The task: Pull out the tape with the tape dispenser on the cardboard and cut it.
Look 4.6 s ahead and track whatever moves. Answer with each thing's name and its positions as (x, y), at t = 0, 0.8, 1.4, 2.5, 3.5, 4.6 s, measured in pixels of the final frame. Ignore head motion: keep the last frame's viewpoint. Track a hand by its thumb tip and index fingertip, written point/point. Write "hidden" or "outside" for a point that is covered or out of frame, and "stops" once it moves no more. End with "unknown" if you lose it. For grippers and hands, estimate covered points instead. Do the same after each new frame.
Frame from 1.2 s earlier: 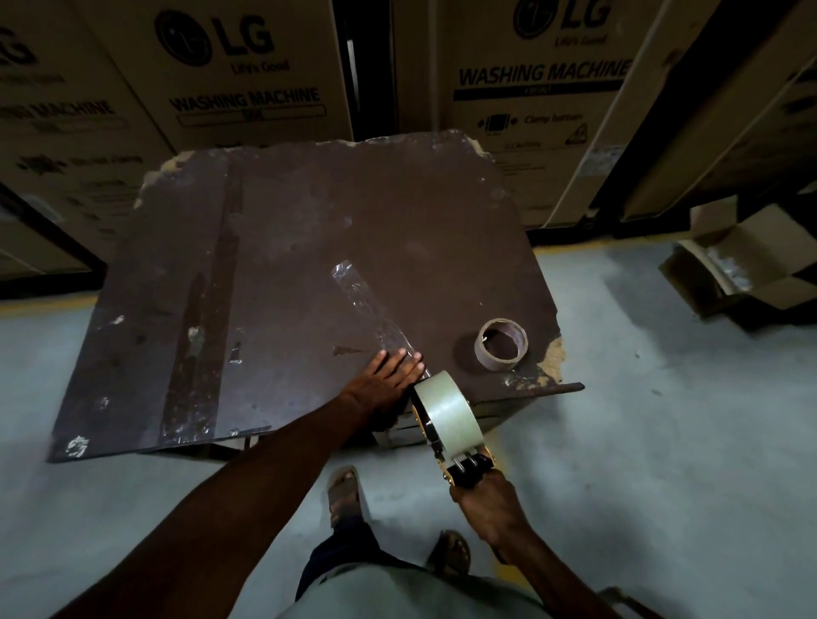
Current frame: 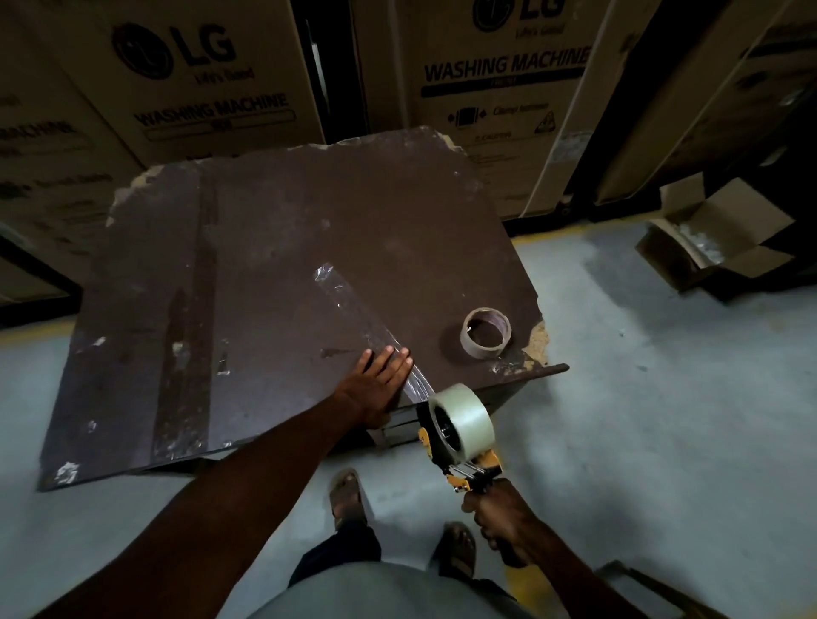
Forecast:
yellow and black tape dispenser with clear tape roll: (462, 444) (425, 342) (354, 213) (369, 155) (361, 179) (361, 207)
left hand: (387, 416)/(405, 359) (352, 381)/(368, 362) (296, 225)/(287, 175) (300, 162)/(299, 155) (302, 168)/(291, 155) (302, 192)/(308, 190)
right hand: (469, 513)/(469, 510) (414, 407)/(423, 402) (344, 273)/(346, 271) (366, 209)/(368, 209) (382, 232)/(384, 231) (369, 257)/(373, 254)

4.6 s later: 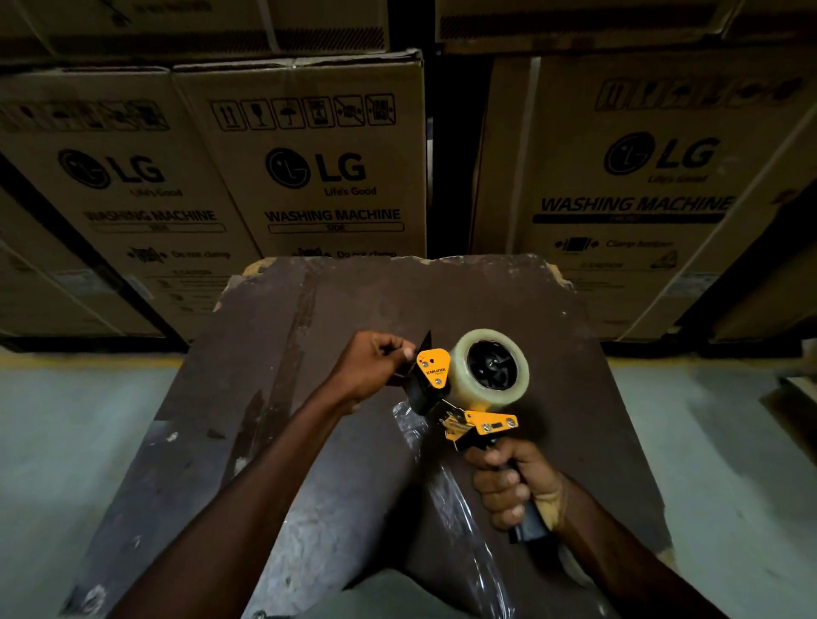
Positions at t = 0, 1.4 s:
yellow and black tape dispenser with clear tape roll: (476, 397) (454, 382)
left hand: (409, 351)/(417, 355) (387, 364)/(393, 366)
right hand: (477, 463)/(483, 463) (442, 421)/(451, 433)

